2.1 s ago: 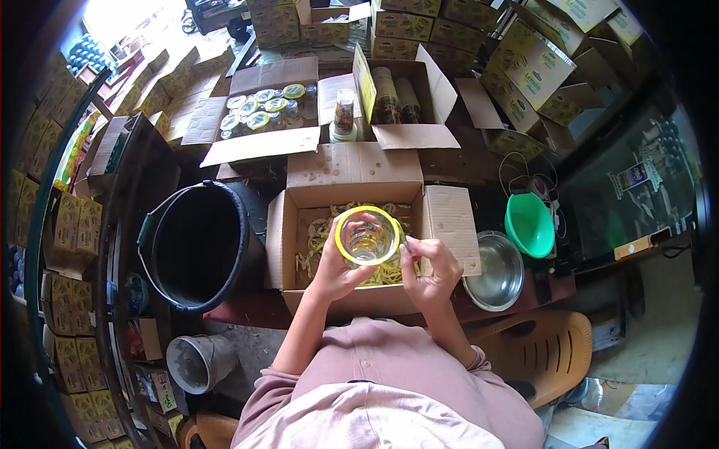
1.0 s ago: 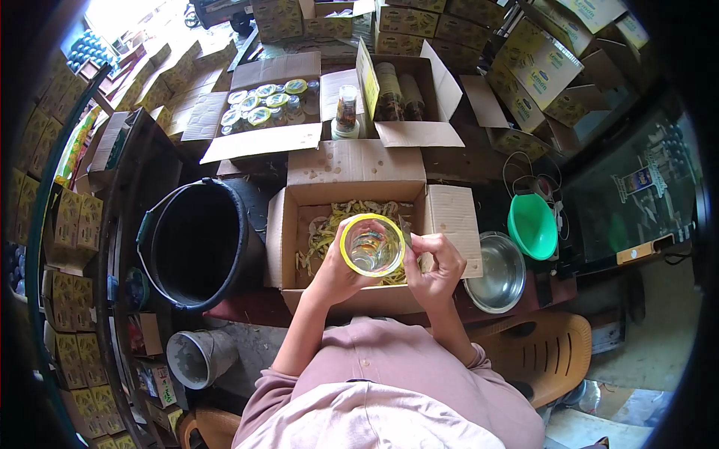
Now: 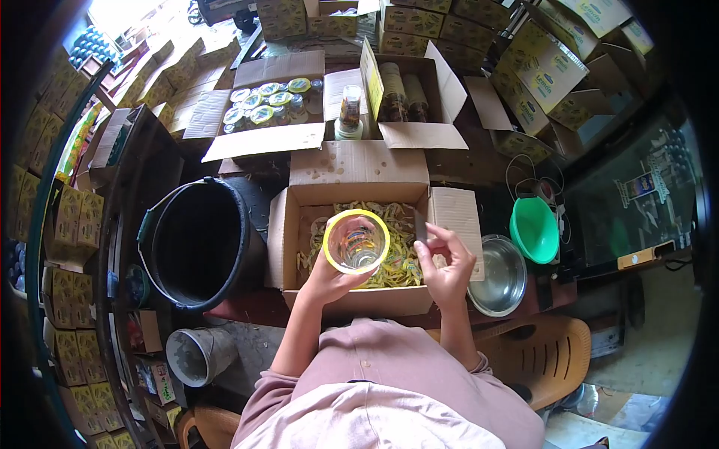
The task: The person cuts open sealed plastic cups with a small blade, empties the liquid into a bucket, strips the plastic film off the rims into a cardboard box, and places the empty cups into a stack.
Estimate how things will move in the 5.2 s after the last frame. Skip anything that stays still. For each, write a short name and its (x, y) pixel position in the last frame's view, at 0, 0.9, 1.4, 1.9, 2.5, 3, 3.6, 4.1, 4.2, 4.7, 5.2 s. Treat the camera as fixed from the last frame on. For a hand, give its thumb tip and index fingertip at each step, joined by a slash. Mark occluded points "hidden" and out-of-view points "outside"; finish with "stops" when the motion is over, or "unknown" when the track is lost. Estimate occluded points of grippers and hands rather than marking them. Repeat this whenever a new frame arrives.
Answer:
small metal blade: (420, 228) (402, 220) (418, 227) (416, 234) (411, 231) (426, 223) (446, 223) (438, 205) (434, 203) (432, 203) (411, 205)
clear plastic cup with yellow rim: (356, 242) (371, 243) (359, 229) (282, 220) (215, 226) (200, 177) (347, 87) (349, 102) stops
left hand: (376, 270)/(359, 218) (386, 273)/(369, 220) (382, 256)/(362, 207) (254, 211)/(273, 193) (196, 241)/(205, 218) (187, 185)/(200, 170) (340, 94)/(340, 77) (348, 110)/(349, 99) (347, 114)/(349, 103) (357, 116)/(367, 79) (275, 113)/(274, 98)
right hand: (420, 246)/(427, 226) (402, 235)/(405, 221) (415, 244)/(424, 230) (414, 247)/(429, 223) (408, 244)/(422, 221) (422, 236)/(436, 216) (443, 231)/(456, 215) (435, 214)/(446, 199) (432, 214)/(443, 198) (429, 213)/(441, 197) (408, 216)/(418, 201)

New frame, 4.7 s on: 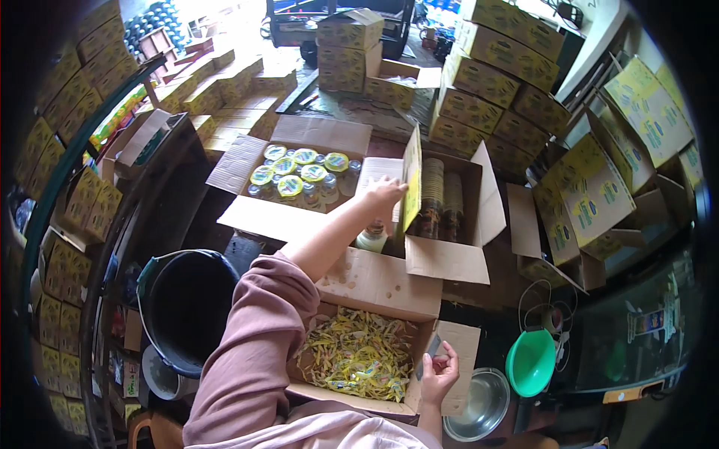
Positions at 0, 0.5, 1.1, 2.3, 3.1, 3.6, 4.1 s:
small metal blade: (433, 348) (412, 341) (412, 336) (349, 353) (165, 319) (163, 301) (157, 303)
clear plastic cup with yellow lemon film: (329, 186) (329, 186) (330, 188) (147, 319) (172, 318) (162, 305) (157, 307)
left hand: (385, 231)/(406, 188) (303, 194)/(305, 176) (329, 193)/(335, 180) (156, 311)/(158, 288) (200, 326)/(172, 293) (191, 311)/(161, 286) (187, 310)/(155, 290)
right hand: (426, 357)/(443, 344) (405, 351)/(420, 338) (406, 345)/(420, 334) (351, 368)/(351, 352) (177, 328)/(163, 313) (175, 315)/(165, 300) (168, 319)/(160, 303)

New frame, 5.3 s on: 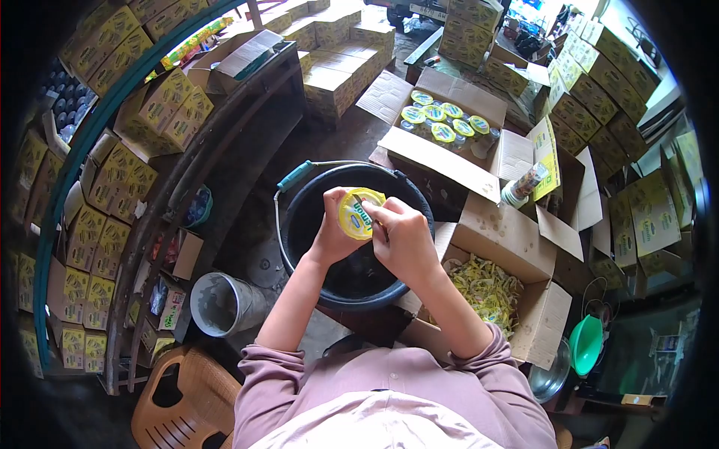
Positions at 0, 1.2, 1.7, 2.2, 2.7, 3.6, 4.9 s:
small metal blade: (362, 203) (390, 228) (376, 227) (378, 230) (376, 229) (457, 272) (471, 324)
clear plastic cup with yellow lemon film: (359, 214) (370, 220) (373, 228) (375, 230) (374, 231) (358, 235) (336, 242)
left hand: (380, 230)/(351, 197) (378, 241)/(365, 196) (378, 250)/(373, 205) (377, 252)/(375, 208) (376, 253)/(374, 210) (363, 250)/(363, 213) (353, 253)/(356, 243)
right hand: (378, 231)/(367, 208) (421, 242)/(403, 233) (401, 236)/(379, 231) (400, 236)/(381, 233) (400, 236)/(382, 234) (469, 280)/(460, 268) (477, 336)/(477, 325)

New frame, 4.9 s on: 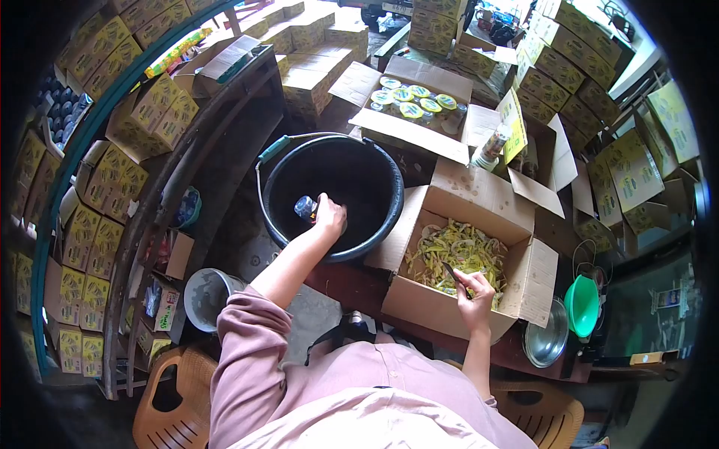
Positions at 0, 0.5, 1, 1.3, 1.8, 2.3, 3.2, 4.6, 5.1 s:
small metal blade: (451, 272) (447, 273) (451, 273) (454, 271) (457, 269) (454, 265) (465, 263) (548, 294) (533, 282)
clear plastic cup with yellow lemon film: (316, 212) (316, 212) (318, 208) (317, 182) (327, 214) (323, 227) (327, 217) (332, 233) (468, 206)
left hand: (332, 221)/(335, 212) (335, 218)/(336, 212) (329, 225)/(337, 205) (334, 197)/(325, 168) (338, 216)/(322, 207) (336, 234)/(318, 225) (335, 232)/(320, 214) (347, 245)/(321, 231) (476, 205)/(470, 185)
right hand: (459, 284)/(457, 270) (456, 286)/(453, 272) (460, 285)/(458, 272) (463, 284)/(460, 270) (465, 282)/(463, 269) (464, 279)/(465, 259) (472, 277)/(476, 259) (542, 307)/(552, 296) (529, 296)/(538, 284)

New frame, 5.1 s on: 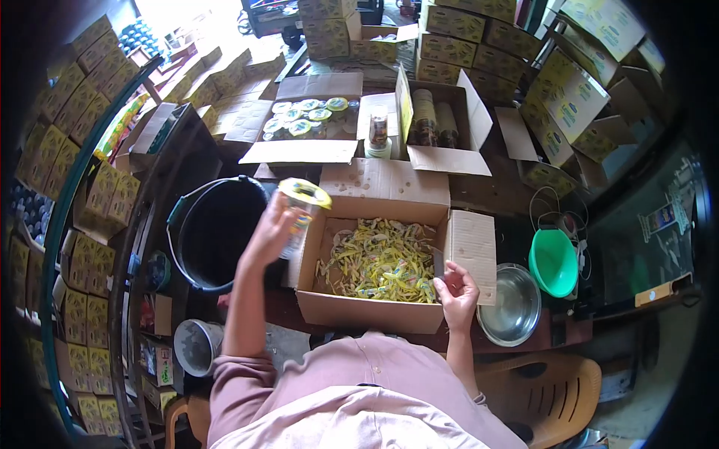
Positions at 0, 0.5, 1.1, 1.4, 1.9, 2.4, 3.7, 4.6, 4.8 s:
small metal blade: (438, 264) (404, 241) (391, 245) (398, 243) (408, 244) (408, 249) (407, 227) stops
clear plastic cup with yellow lemon film: (298, 213) (377, 239) (375, 246) (378, 250) (384, 253) (388, 256) (381, 234) stops
left hand: (300, 210)/(300, 191) (382, 261)/(374, 216) (385, 272)/(372, 229) (389, 276)/(384, 233) (393, 277)/(393, 235) (395, 279)/(400, 243) (395, 246)/(376, 214) (391, 253)/(383, 223) (392, 256)/(385, 223)
right hand: (436, 281)/(445, 264) (429, 252)/(421, 244) (415, 252)/(409, 239) (415, 247)/(409, 232) (424, 248)/(419, 231) (420, 252)/(415, 229) (415, 235)/(407, 206) (417, 235)/(408, 206) (423, 233)/(415, 205)

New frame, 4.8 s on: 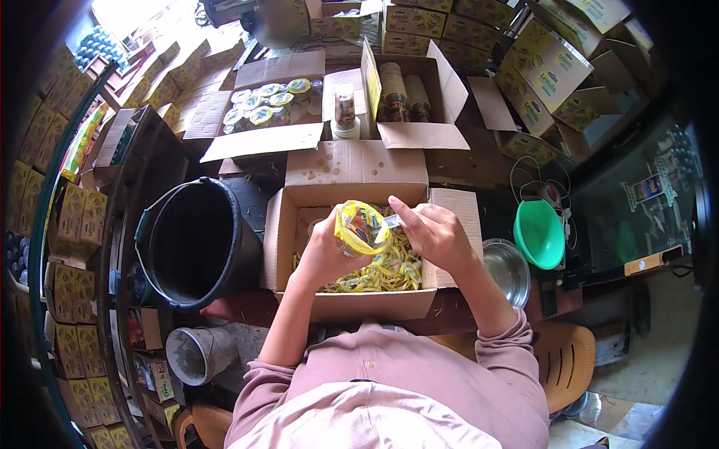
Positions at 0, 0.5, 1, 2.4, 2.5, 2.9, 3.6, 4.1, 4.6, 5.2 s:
small metal blade: (390, 222) (390, 228) (392, 227) (386, 229) (383, 229) (375, 233) (362, 243) (375, 220) (365, 226) (366, 235)
clear plastic cup with yellow lemon film: (361, 229) (366, 234) (367, 235) (364, 243) (364, 246) (360, 252) (351, 269) (350, 239) (352, 230) (357, 240)
left hand: (371, 252)/(360, 217) (377, 259)/(368, 220) (377, 261)/(373, 226) (373, 273)/(376, 228) (372, 276)/(376, 232) (364, 284)/(378, 241) (335, 269)/(382, 267) (341, 262)/(354, 216) (366, 258)/(355, 214) (370, 268)/(367, 231)
right hand: (404, 225)/(393, 197) (400, 235)/(388, 203) (399, 231)/(388, 204) (397, 234)/(385, 213) (394, 234)/(381, 213) (392, 229)/(377, 213) (380, 245)/(370, 221) (387, 226)/(373, 202) (388, 229)/(372, 202) (386, 231)/(370, 211)

